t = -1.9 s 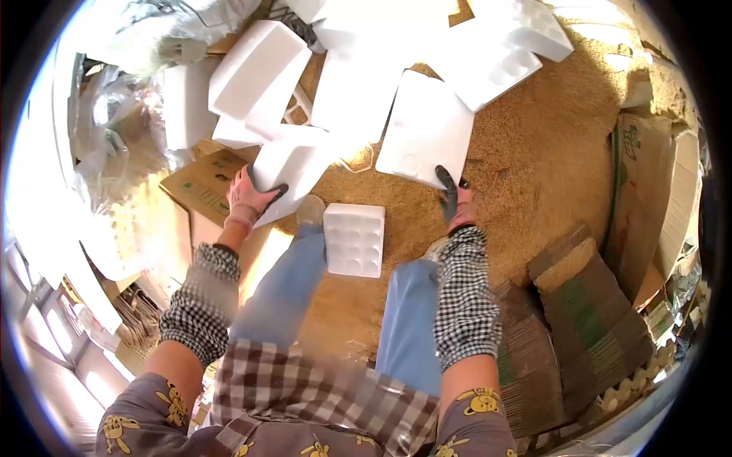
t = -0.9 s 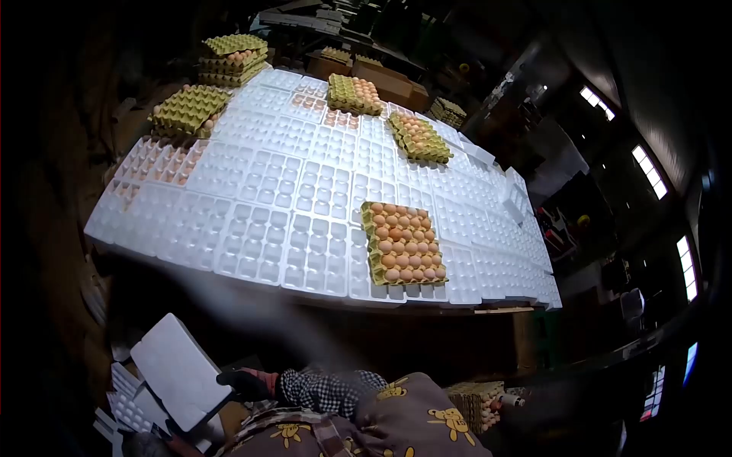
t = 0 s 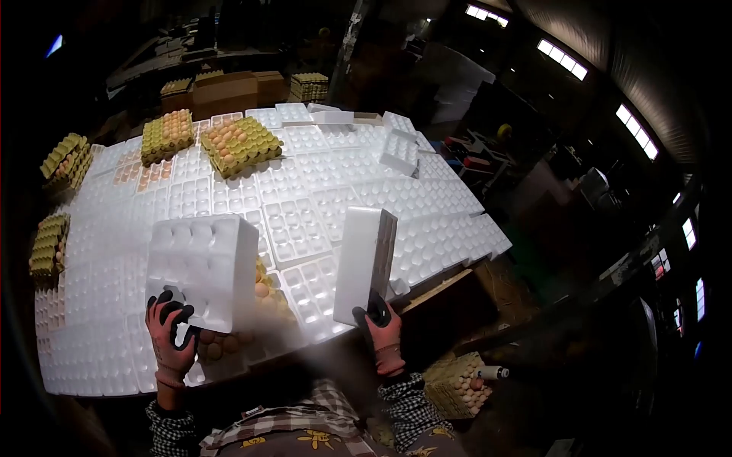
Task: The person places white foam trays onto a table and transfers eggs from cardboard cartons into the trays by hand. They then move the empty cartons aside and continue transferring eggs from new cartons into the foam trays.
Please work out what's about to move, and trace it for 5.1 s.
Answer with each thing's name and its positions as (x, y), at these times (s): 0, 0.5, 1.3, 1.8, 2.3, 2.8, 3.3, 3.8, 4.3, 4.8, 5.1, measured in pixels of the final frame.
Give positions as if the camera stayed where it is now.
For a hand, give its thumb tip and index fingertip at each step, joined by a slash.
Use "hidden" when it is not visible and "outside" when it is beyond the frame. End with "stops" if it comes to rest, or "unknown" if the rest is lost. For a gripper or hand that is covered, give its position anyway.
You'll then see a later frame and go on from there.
white foam egg tray: (204, 271) (352, 132) hidden hidden hidden hidden hidden hidden hidden hidden hidden
white foam egg tray: (366, 265) (408, 136) hidden hidden hidden hidden hidden hidden hidden hidden hidden
yellow-green cardboard egg carton: (249, 314) (249, 314) (229, 304) (213, 308) (134, 350) (98, 325) (106, 328) stops
left hand: (190, 333)/(187, 312) (335, 161)/(337, 149) (199, 325)/(191, 332) (179, 333)/(178, 338) (113, 372)/(114, 371) (73, 337)/(76, 339) (53, 374)/(45, 360) (62, 380)/(55, 363) (57, 372)/(53, 358) (83, 364)/(79, 344) (83, 361)/(77, 339)
right hand: (360, 310)/(371, 293) (401, 162)/(406, 152) (276, 292)/(277, 283) (259, 286)/(262, 283) (161, 355)/(159, 331) (111, 323)/(118, 324) (62, 377)/(56, 351) (67, 375)/(63, 354) (79, 370)/(75, 348) (86, 347)/(86, 339) (86, 371)/(78, 350)

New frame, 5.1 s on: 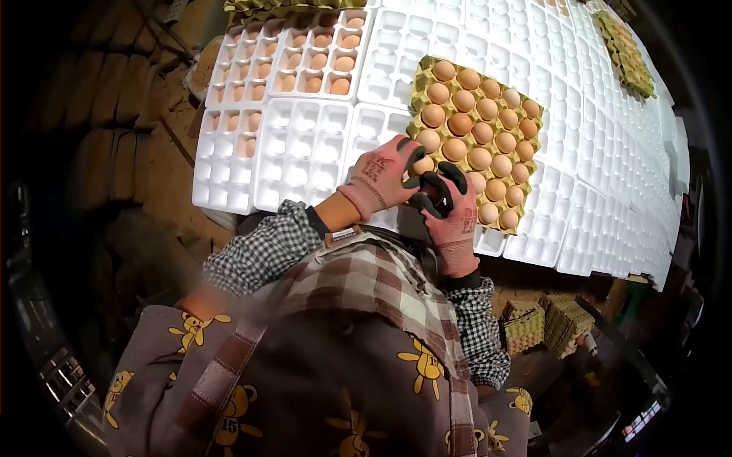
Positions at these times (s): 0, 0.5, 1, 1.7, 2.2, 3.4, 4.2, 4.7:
brown egg: (435, 194) (419, 161) (330, 130) (339, 85) (348, 117) (336, 118) stops
pair of brown eggs: (420, 165) (422, 126) (298, 116) stops
handful of brown eggs: hidden hidden hidden hidden hidden (453, 115) (509, 94) (460, 124)
handful of brown eggs: hidden hidden hidden hidden hidden (432, 76) (442, 59) (351, 181)
left hand: (415, 187)/(418, 145) (410, 138)/(416, 127) (296, 135)/(291, 108) (234, 187)/(227, 162) (241, 194)/(230, 161) (273, 142)/(273, 121) (436, 74)/(445, 54) (358, 184)/(350, 154)
right hand: (422, 208)/(433, 174) (415, 183)/(425, 153) (319, 143)/(326, 119) (329, 84)/(333, 65) (331, 130)/(349, 102) (414, 131)/(430, 104) (512, 83)/(494, 74) (456, 123)/(455, 112)

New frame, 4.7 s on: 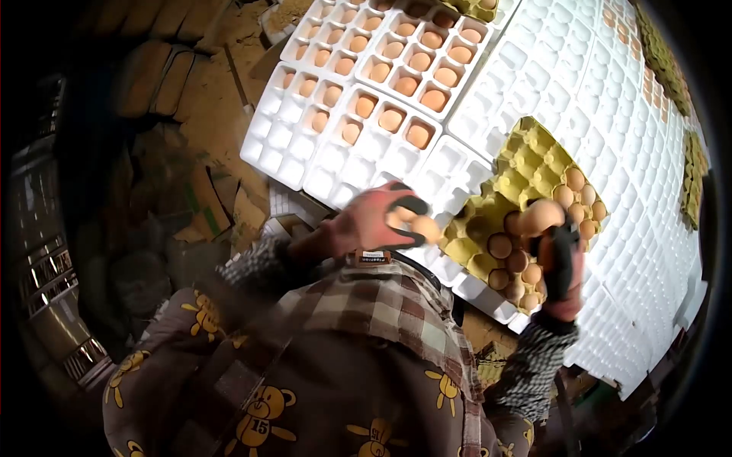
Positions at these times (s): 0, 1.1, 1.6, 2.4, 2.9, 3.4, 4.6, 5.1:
pair of brown eggs: hidden (516, 229) (519, 226) (372, 231) hidden hidden hidden hidden
pair of brown eggs: hidden hidden (538, 318) (525, 307) (338, 204) (275, 101) hidden hidden
handful of brown eggs: hidden hidden hidden hidden hidden hidden (561, 201) (582, 161)
handful of brown eggs: hidden hidden hidden hidden hidden hidden (563, 282) (584, 268)
left hand: (419, 228)/(423, 193) (470, 257)/(493, 241) (510, 242)/(533, 213) (379, 248)/(379, 216) (299, 191)/(296, 160) (278, 164)/(256, 130) (540, 233)/(561, 218) (572, 188)/(589, 168)
right hand: (537, 221)/(538, 199) (506, 302)/(524, 293) (524, 315)/(538, 295) (519, 310)/(530, 289) (328, 214)/(345, 191) (273, 125)/(282, 97) (561, 278)/(566, 266) (591, 268)/(595, 248)

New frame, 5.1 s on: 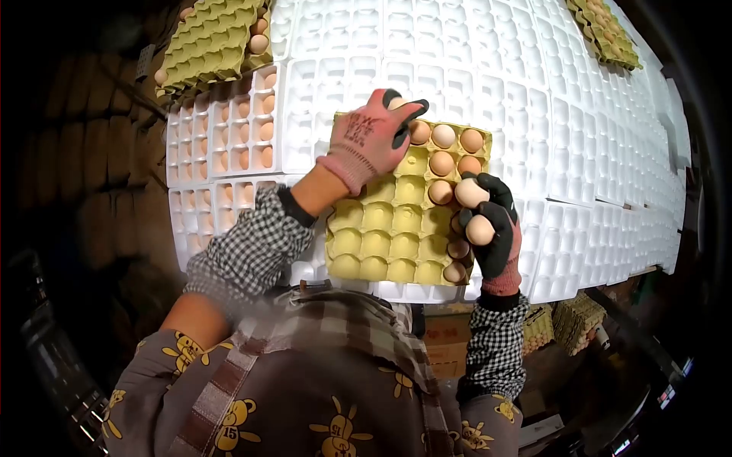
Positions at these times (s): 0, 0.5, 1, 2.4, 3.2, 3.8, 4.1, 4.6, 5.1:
handful of brown eggs: (400, 111) (349, 252) (168, 248) hidden hidden hidden hidden hidden hidden
handful of brown eggs: (475, 210) (444, 232) (179, 227) hidden hidden hidden hidden hidden hidden
pair of brown eggs: hidden hidden hidden (443, 134) (475, 185) (326, 95) (302, 70) hidden hidden
brown egg: hidden hidden hidden (487, 168) (467, 221) (453, 151) (362, 83) hidden hidden
left hand: (408, 143)/(415, 111) (337, 263)/(347, 228) (179, 258)/(166, 243) (431, 176)/(441, 145) (460, 200)/(461, 184) (322, 101)/(318, 84) (306, 75)/(306, 67) (303, 78)/(302, 53) (302, 129)/(296, 115)
right hand: (482, 205)/(477, 180) (449, 226)/(425, 206) (186, 241)/(180, 218) (497, 162)/(489, 156) (465, 234)/(487, 214) (462, 170)/(458, 146) (358, 94)/(365, 76) (349, 73)/(347, 46) (481, 227)/(492, 214)

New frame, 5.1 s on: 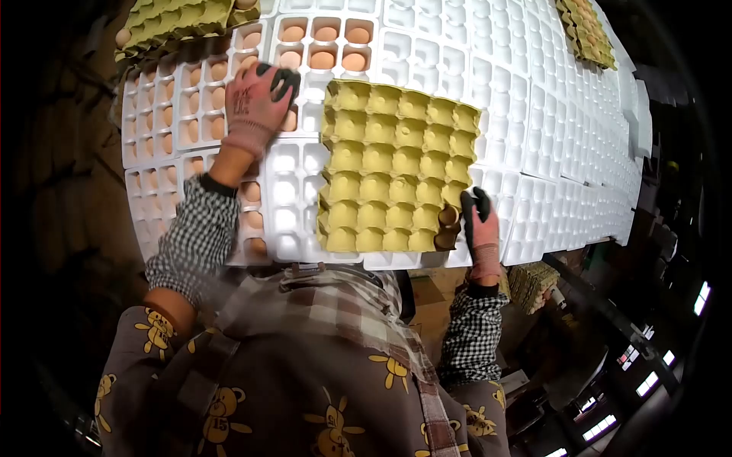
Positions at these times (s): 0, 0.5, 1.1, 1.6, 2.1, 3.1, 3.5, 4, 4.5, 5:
yellow-green cardboard egg carton: (396, 167) (425, 146) (430, 140) stops
yellow-green cardboard egg carton: (183, 21) (183, 21) (183, 21) (183, 21) (165, 20) (191, 189) (178, 194) (156, 203) (166, 198) (345, 181)
brown egg: (448, 216) (448, 216) (494, 246) (301, 92) hidden hidden hidden hidden hidden hidden
brown egg: (445, 239) (445, 239) (463, 215) (269, 95) hidden hidden hidden hidden hidden hidden
cracked pale egg: (122, 38) (122, 38) (122, 38) (122, 38) (122, 38) (122, 38) (147, 148) (135, 154) (176, 204) (176, 204)
dark brown egg: hidden hidden hidden outside outside outside (185, 135) (195, 130) (188, 178) (188, 178)
left hand: (292, 94)/(286, 79) (375, 130)/(358, 107) (454, 221)/(463, 194) (269, 101)/(258, 82) (140, 51)/(144, 54) (158, 203)/(139, 189) (138, 174)/(126, 151) (128, 175)/(120, 158) (155, 218)/(144, 202) (261, 180)/(251, 143)
right hand: (466, 198)/(475, 186) (483, 210)/(484, 198) (503, 240)/(493, 226) (301, 108)/(308, 80) (302, 110)/(307, 85) (257, 175)/(264, 147) (170, 157)/(164, 130) (188, 151)/(175, 129) (205, 198)/(215, 165) (431, 203)/(457, 177)

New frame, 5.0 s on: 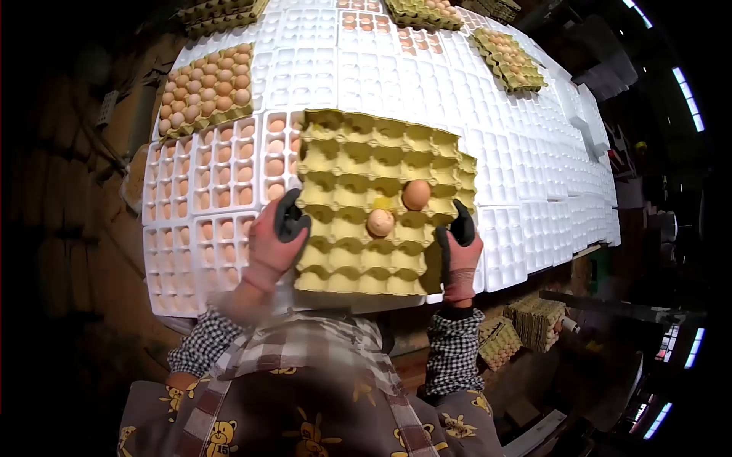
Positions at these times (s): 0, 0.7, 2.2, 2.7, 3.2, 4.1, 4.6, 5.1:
yellow-green cardboard egg carton: (377, 206) (488, 171) (458, 129) stops
yellow-green cardboard egg carton: (207, 89) (207, 89) (201, 86) (244, 70) (264, 151) (236, 136) stops
yolk-stained white foam tray: hidden hidden (124, 88) (124, 88) (146, 85) (167, 104) stops
handful of brown eggs: hidden hidden hidden hidden hidden (190, 162) (200, 155) (213, 120)
handful of brown eggs: hidden hidden hidden hidden hidden (214, 174) (227, 156) (233, 132)
left hand: (301, 225)/(292, 194) (443, 174)/(425, 139) (173, 115)/(160, 110) (200, 93)/(186, 84) (170, 111)/(160, 94) (183, 173)/(195, 160) (199, 154)/(203, 141) (206, 146)/(211, 129)
right hand: (437, 228)/(451, 204) (514, 206)/(514, 191) (242, 87)/(250, 86) (292, 80)/(300, 86) (301, 156)/(310, 160) (221, 187)/(219, 161) (223, 159)/(224, 141) (236, 149)/(232, 125)

